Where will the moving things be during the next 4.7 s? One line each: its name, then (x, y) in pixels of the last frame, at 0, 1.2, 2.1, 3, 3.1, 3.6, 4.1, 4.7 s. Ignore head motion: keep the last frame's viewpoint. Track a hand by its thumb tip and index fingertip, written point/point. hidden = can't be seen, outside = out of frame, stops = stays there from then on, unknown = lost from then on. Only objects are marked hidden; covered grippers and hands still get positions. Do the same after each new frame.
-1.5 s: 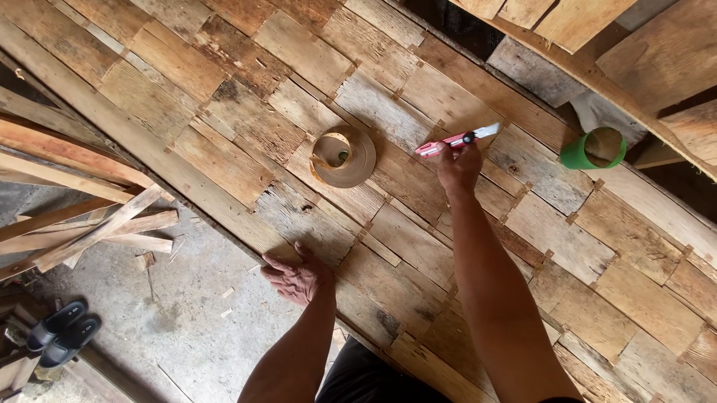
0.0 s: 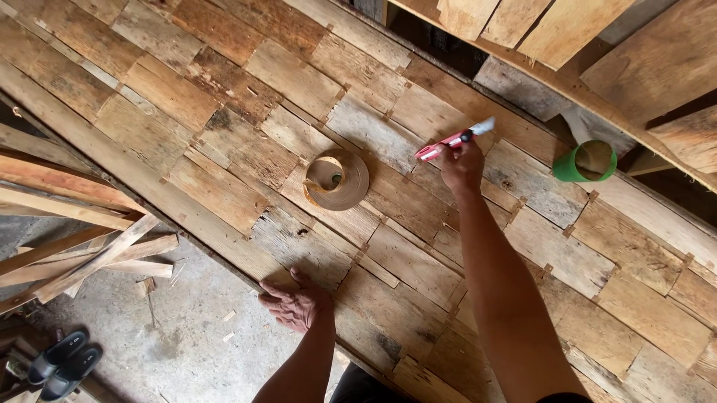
red utility knife: (455, 140) (471, 128) (522, 125) (537, 133) (539, 138) (520, 160) (522, 162) (507, 166)
right hand: (437, 146)/(444, 144) (450, 131)/(463, 128) (505, 121)/(519, 126) (522, 132)/(549, 134) (521, 134)/(537, 135) (501, 160)/(511, 165) (500, 161)/(510, 166) (491, 168)/(502, 171)

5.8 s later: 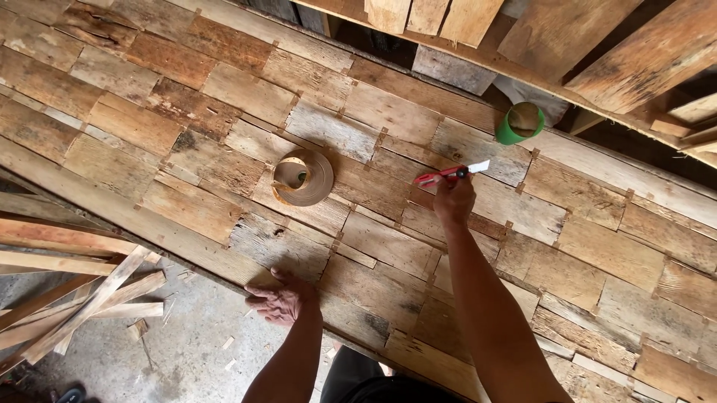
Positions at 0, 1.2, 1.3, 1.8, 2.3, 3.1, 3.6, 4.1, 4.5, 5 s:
red utility knife: (450, 174) (507, 174) (514, 174) (513, 170) (514, 168) (509, 179) (508, 181) (505, 186) (509, 185) (493, 194)
right hand: (432, 177)/(441, 179) (490, 172)/(500, 178) (497, 171)/(507, 178) (495, 168)/(505, 175) (496, 167)/(506, 173) (491, 178)/(502, 184) (491, 181)/(503, 185) (488, 185)/(499, 190) (492, 183)/(505, 188) (477, 193)/(486, 200)

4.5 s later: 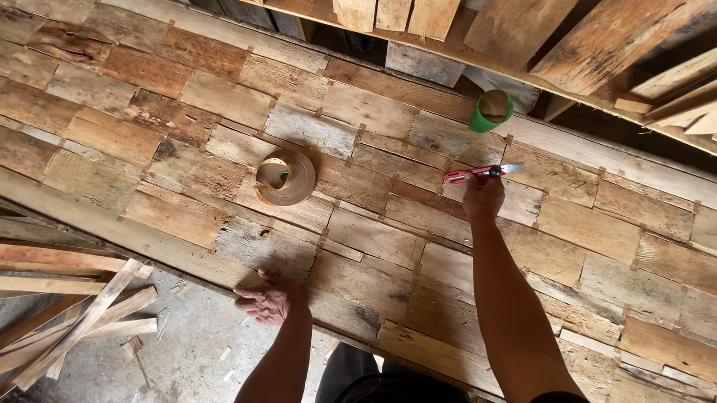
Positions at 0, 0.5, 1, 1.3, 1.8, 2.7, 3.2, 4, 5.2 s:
red utility knife: (482, 172) (468, 182) (469, 181) (466, 186) (469, 201) (456, 226) (456, 249) (448, 258) (438, 263)
left hand: (260, 268)/(233, 291) (258, 264)/(230, 286) (254, 264)/(229, 285) (258, 264)/(230, 282) (260, 261)/(230, 280) (315, 295)/(284, 280) (376, 357)/(368, 316) (369, 376)/(373, 325) (382, 382)/(373, 317)
right hand: (466, 172)/(478, 176) (453, 183)/(463, 188) (456, 180)/(466, 186) (452, 187)/(463, 190) (453, 202)/(460, 207) (442, 227)/(451, 229) (441, 247)/(450, 249) (433, 260)/(444, 261) (423, 268)/(434, 269)

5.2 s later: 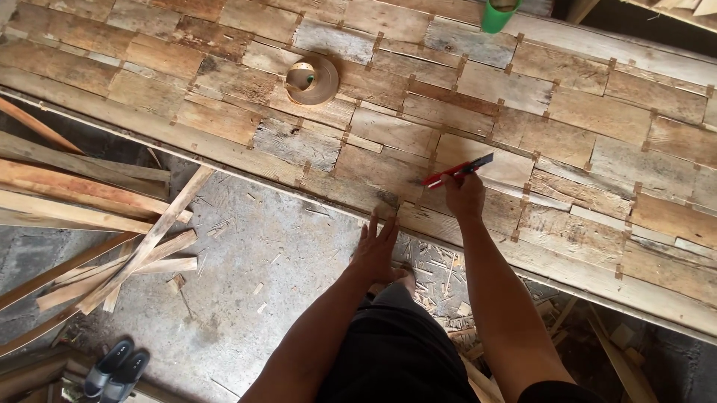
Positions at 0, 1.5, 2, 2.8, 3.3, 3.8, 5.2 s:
red utility knife: (457, 171) (431, 186) (433, 185) (436, 183) (395, 171) (399, 165) (541, 186)
left hand: (405, 279)/(396, 221) (407, 277)/(393, 219) (406, 276)/(392, 220) (398, 273)/(392, 223) (378, 256)/(373, 215) (356, 246)/(350, 209) (446, 275)/(441, 238)
right hand: (443, 176)/(454, 179) (419, 188)/(429, 186) (421, 188)/(429, 185) (424, 187)/(434, 189) (385, 176)/(397, 176) (387, 169)/(399, 168) (528, 187)/(538, 188)

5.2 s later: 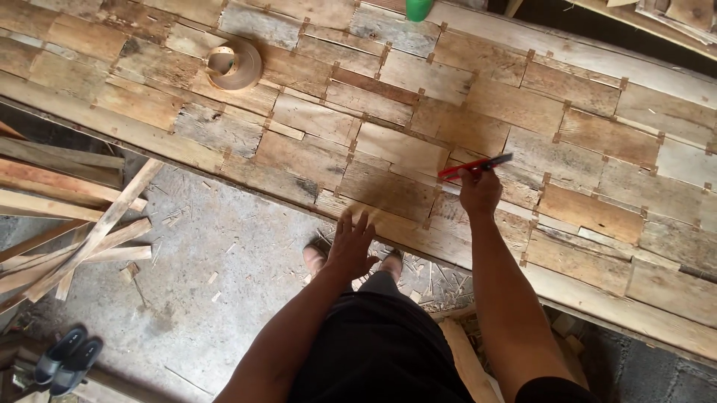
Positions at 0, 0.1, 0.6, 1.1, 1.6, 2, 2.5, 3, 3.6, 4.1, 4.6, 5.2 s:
red utility knife: (474, 167) (482, 164) (466, 177) (477, 174) (467, 176) (463, 182) (450, 208) (460, 203) (460, 202) (448, 211) (445, 209) (472, 147)
roll of brown tape: (233, 65) (233, 65) (233, 65) (233, 65) (233, 65) (233, 65) (233, 65) (233, 65) (233, 65) (236, 48) (247, 62) (301, 118)
left hand: (377, 259)/(372, 222) (378, 259)/(373, 223) (382, 255)/(372, 219) (385, 256)/(372, 221) (385, 257)/(372, 220) (384, 255)/(371, 219) (385, 256)/(369, 219) (385, 250)/(368, 215) (288, 129)/(275, 136) (256, 81)/(241, 44) (262, 95)/(251, 54) (342, 161)/(321, 139)
right hand: (461, 169)/(473, 170) (467, 165)/(477, 167) (452, 181)/(462, 181) (463, 176)/(470, 176) (453, 178)/(464, 178) (451, 187)/(459, 186) (439, 212)/(445, 212) (447, 206)/(454, 208) (445, 204)/(452, 206) (433, 206)/(438, 214) (430, 205)/(433, 208) (455, 151)/(466, 158)

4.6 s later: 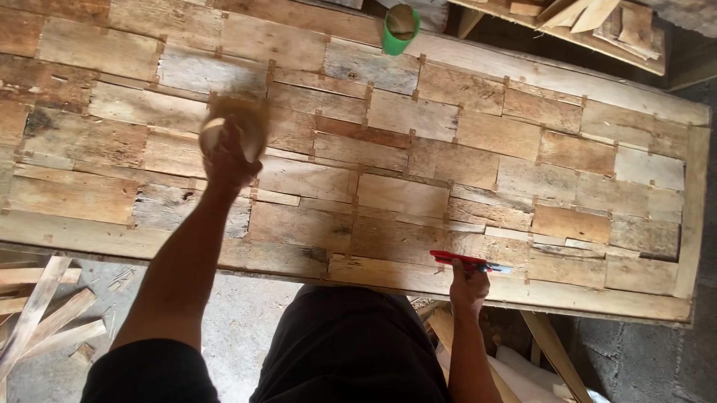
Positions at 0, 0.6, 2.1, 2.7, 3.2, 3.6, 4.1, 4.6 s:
red utility knife: (469, 263) (483, 198) (483, 197) (451, 176) (443, 180) (453, 174) (438, 178) (456, 162)
roll of brown tape: (233, 130) (305, 182) stops
left hand: (255, 163)/(235, 119) (362, 228)/(336, 208) (419, 276)/(408, 234) (423, 272)/(412, 237) (419, 253)/(412, 212) (414, 252)/(412, 211) (416, 254)/(409, 211) (420, 254)/(408, 211)
right hand: (455, 260)/(455, 261) (469, 203)/(477, 207) (474, 201)/(479, 200) (440, 180)/(446, 178) (432, 185)/(438, 184) (442, 177)/(447, 176) (430, 185)/(434, 183) (446, 165)/(451, 165)

